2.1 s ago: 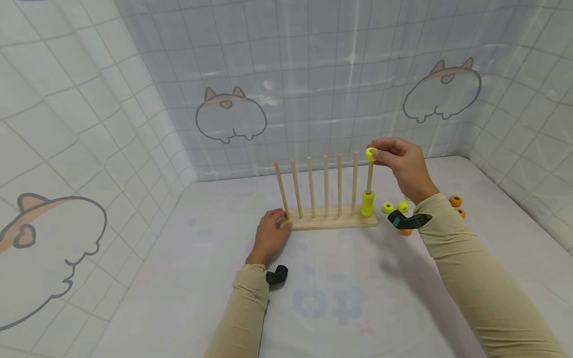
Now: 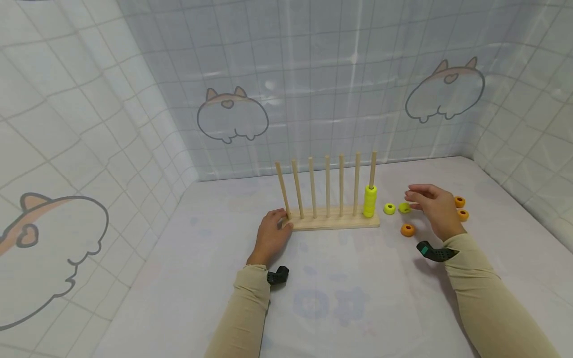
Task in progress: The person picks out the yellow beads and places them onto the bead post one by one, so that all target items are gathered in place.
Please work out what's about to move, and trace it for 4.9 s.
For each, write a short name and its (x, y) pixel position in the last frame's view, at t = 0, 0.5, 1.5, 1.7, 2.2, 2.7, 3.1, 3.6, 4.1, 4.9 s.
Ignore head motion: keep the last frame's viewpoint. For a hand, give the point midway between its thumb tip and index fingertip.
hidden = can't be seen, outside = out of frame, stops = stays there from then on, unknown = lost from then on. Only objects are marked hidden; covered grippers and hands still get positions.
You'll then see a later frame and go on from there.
yellow bead: (405, 208) (405, 208) (401, 207) (401, 207) (401, 206) (402, 206) (403, 205) (404, 201) (405, 197) (402, 195)
right hand: (404, 189) (406, 197) (397, 205) (397, 206) (396, 208) (396, 207) (397, 206) (399, 198) (399, 194) (398, 189)

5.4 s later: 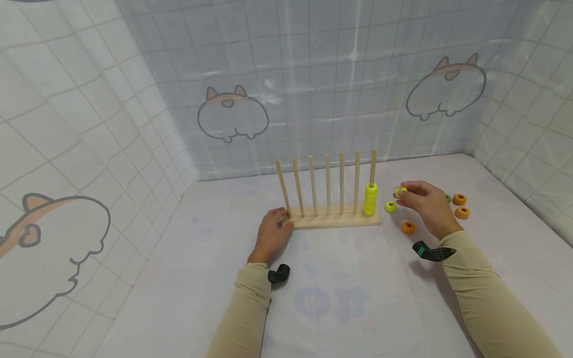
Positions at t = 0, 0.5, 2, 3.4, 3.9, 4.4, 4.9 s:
yellow bead: (400, 192) (399, 190) (391, 182) (389, 178) (389, 175) (387, 172) (385, 168)
right hand: (394, 188) (392, 188) (383, 179) (380, 175) (380, 172) (377, 169) (376, 165)

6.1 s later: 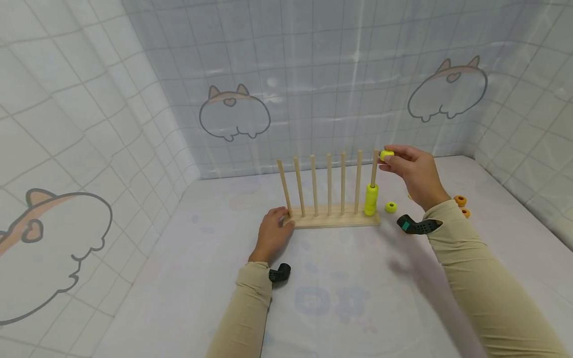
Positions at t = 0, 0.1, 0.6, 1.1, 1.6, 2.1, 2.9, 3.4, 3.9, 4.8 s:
yellow bead: (387, 155) (387, 153) (386, 143) (383, 141) (378, 144) stops
right hand: (378, 152) (378, 150) (377, 139) (374, 138) (370, 142) stops

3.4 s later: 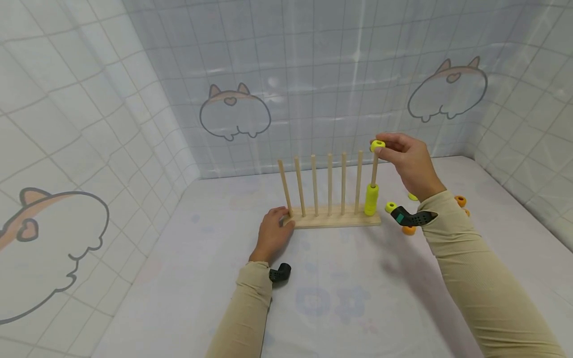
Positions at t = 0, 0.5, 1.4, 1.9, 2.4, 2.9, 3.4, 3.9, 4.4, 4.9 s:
yellow bead: (378, 146) (378, 146) (378, 147) (377, 150) (376, 161) (373, 181) stops
right hand: (369, 143) (370, 144) (369, 144) (368, 146) (370, 145) (378, 153) (383, 172) (386, 179) (388, 185) (391, 190)

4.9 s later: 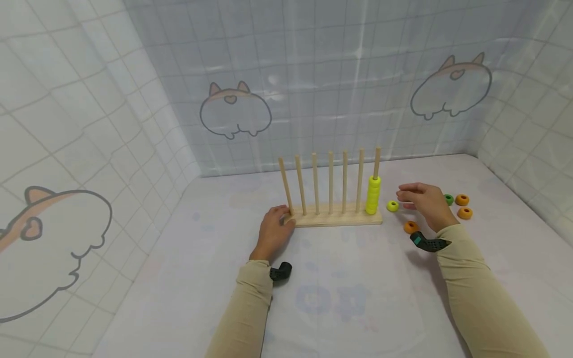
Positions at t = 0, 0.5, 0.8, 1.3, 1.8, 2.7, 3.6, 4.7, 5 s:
yellow bead: (392, 206) (392, 206) (392, 206) (392, 206) (392, 205) (392, 205) (392, 205) (393, 197) (393, 193)
right hand: (393, 189) (393, 195) (393, 197) (390, 202) (388, 204) (387, 206) (387, 206) (386, 199) (387, 195)

